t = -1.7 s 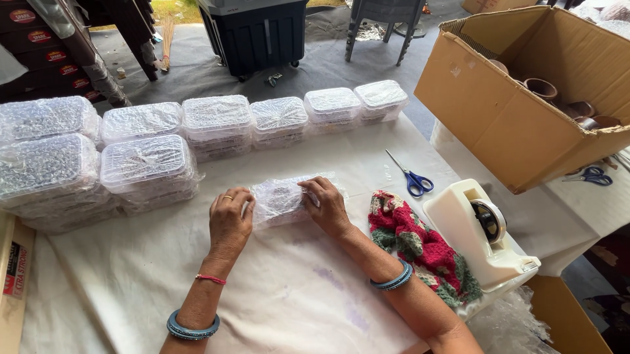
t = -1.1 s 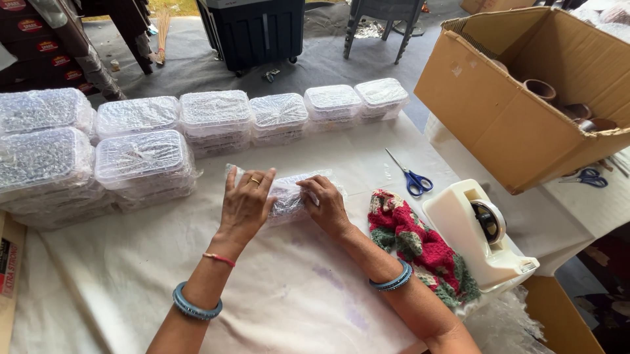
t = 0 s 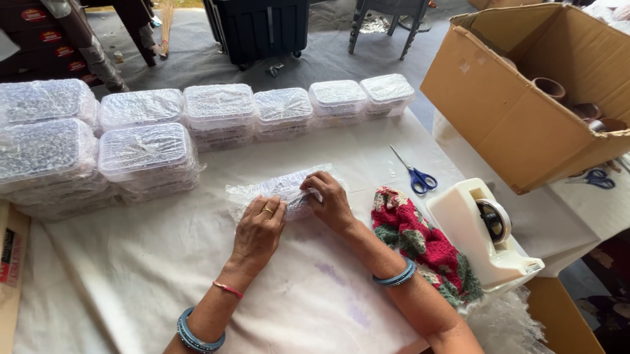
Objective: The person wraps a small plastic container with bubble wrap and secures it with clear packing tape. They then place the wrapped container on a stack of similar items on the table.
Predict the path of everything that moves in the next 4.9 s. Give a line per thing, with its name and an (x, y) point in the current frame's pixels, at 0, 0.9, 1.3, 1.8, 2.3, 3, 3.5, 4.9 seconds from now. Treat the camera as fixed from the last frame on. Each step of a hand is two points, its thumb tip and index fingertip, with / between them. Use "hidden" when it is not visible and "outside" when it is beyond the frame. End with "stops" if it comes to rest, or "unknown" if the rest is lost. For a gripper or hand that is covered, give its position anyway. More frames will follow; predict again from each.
left hand: (282, 220)/(283, 202) (286, 224)/(285, 206) (285, 223)/(284, 205) (288, 221)/(284, 206) (283, 225)/(270, 204) (282, 223)/(269, 207) (286, 227)/(282, 200) (284, 229)/(281, 204)
right hand: (310, 196)/(305, 187) (324, 188)/(322, 185) (348, 184)/(336, 180) (292, 212)/(296, 178) (297, 206)/(314, 172) (299, 206)/(292, 188) (298, 206)/(291, 188) (539, 253)/(541, 247)

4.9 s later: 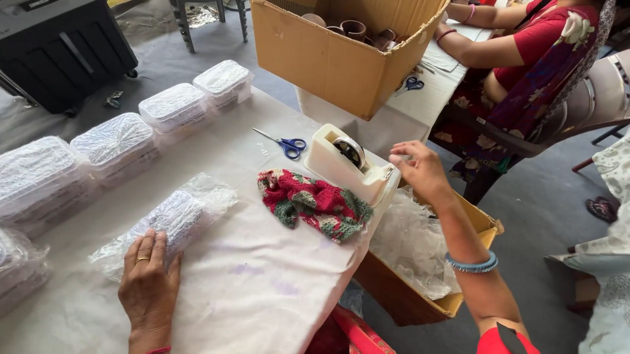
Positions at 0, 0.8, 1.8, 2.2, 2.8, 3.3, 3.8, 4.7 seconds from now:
strip of clear tape: hidden (372, 166) (395, 181) (404, 175) (228, 220) (169, 226) (178, 218) (180, 218)
right hand: (389, 160)/(390, 154) (379, 169)/(375, 167) (402, 183)/(400, 186) (408, 179)/(408, 180) (232, 224)/(237, 221) (163, 223)/(168, 223) (176, 217)/(190, 213) (178, 222)/(194, 211)

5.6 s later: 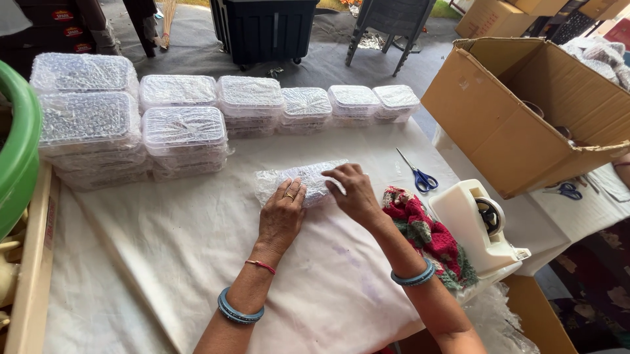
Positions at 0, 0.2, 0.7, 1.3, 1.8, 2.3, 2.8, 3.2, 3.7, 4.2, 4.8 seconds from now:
small plastic container in bubble wrap: (306, 184) (306, 184) (310, 184) (313, 182) (313, 184) (307, 192) (306, 197) (340, 175) (338, 175) (305, 167) (308, 168)
left hand: (304, 210)/(304, 187) (302, 206)/(303, 185) (306, 209)/(305, 186) (326, 188)/(322, 169) (335, 179)/(318, 158) (336, 187)/(318, 161) (337, 191)/(309, 171) (355, 170)/(335, 146) (343, 170)/(335, 157) (309, 151)/(300, 140) (314, 156)/(306, 144)
right hand: (325, 184)/(325, 178) (317, 192)/(315, 183) (347, 171)/(351, 158) (340, 177)/(341, 164) (339, 184)/(352, 159) (334, 191)/(342, 165) (349, 171)/(356, 161) (357, 177)/(347, 161) (354, 170)/(349, 161) (322, 149)/(317, 143) (327, 154)/(324, 147)

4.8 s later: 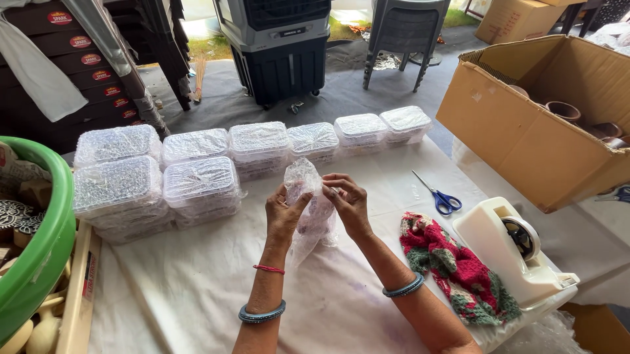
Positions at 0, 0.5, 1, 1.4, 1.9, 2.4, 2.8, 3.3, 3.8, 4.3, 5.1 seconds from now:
small plastic container in bubble wrap: (309, 205) (313, 208) (316, 211) (317, 214) (314, 218) (313, 219) (310, 219) (307, 216) (308, 215) stops
left hand: (312, 193)/(305, 182) (315, 195)/(313, 188) (297, 190)/(301, 187) (318, 200)/(311, 184) (311, 196)/(308, 189) (308, 198)/(311, 186) (314, 207)/(311, 184) (305, 204)/(305, 190) (309, 204)/(305, 190) (314, 211)/(308, 189) (308, 203)/(307, 192)
right hand: (326, 189)/(323, 182) (321, 188)/(320, 180) (329, 185)/(325, 183) (327, 187)/(323, 186) (316, 202)/(313, 182) (312, 206)/(309, 188) (316, 202)/(312, 191) (310, 211)/(306, 206) (324, 215)/(318, 210) (321, 208)/(328, 184) (321, 210)/(326, 188)

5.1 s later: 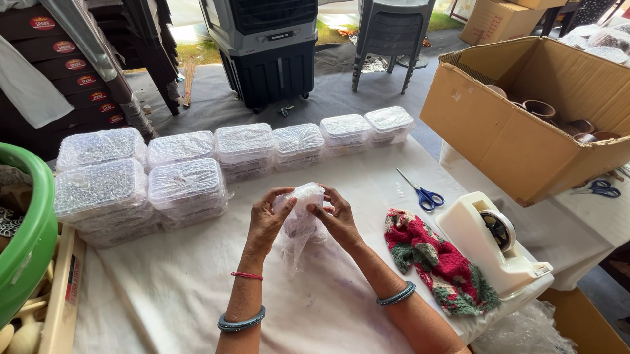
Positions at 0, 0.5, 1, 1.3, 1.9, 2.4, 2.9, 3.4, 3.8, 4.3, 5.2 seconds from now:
small plastic container in bubble wrap: (300, 214) (301, 214) (300, 213) (299, 212) (296, 205) (298, 206) (298, 206) (295, 205) (293, 203) (299, 204) (298, 207)
strip of clear tape: hidden hidden hidden hidden hidden (511, 243) (519, 238) (536, 272) (534, 267) (404, 248) (304, 201)
left hand: (295, 201)/(294, 190) (302, 205)/(294, 191) (305, 208)/(291, 189) (306, 209)/(290, 187) (302, 203)/(285, 182) (304, 206)/(287, 183) (303, 207)/(286, 183) (301, 207)/(284, 183) (304, 204)/(287, 180) stops
right hand: (309, 207)/(313, 186) (308, 207)/(313, 187) (303, 210)/(312, 187) (302, 212)/(312, 189) (467, 240)/(468, 231) (517, 246)/(514, 247) (526, 244)/(522, 245) (543, 275)/(538, 281) (539, 271)/(537, 276) (411, 252)/(412, 252) (309, 201)/(306, 197)

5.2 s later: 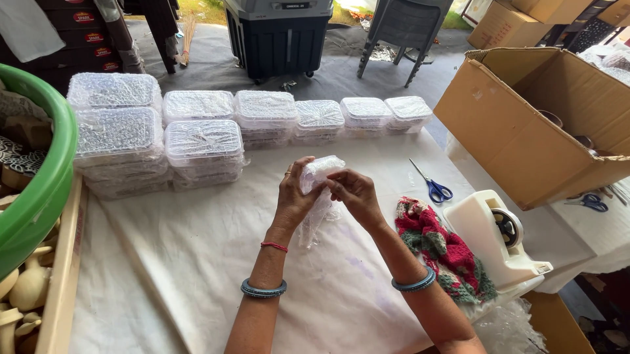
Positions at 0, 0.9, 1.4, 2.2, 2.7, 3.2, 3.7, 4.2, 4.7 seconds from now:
small plastic container in bubble wrap: (319, 187) (319, 186) (319, 187) (319, 185) (293, 175) (326, 171) (335, 195) (338, 189) (344, 193)
left hand: (329, 184)/(313, 157) (328, 184)/(315, 158) (327, 181)/(313, 160) (323, 183)/(308, 157) (277, 169)/(257, 164) (297, 178)/(282, 174) (330, 183)/(317, 164) (337, 187)/(325, 168) (346, 194)/(336, 172)
right hand: (331, 183)/(328, 178) (329, 180)/(331, 185) (325, 185)/(333, 196) (347, 183)/(349, 190) (337, 200)/(324, 185) (341, 183)/(338, 173) (355, 177)/(345, 180) (346, 187)/(347, 179) (353, 185)/(351, 173)

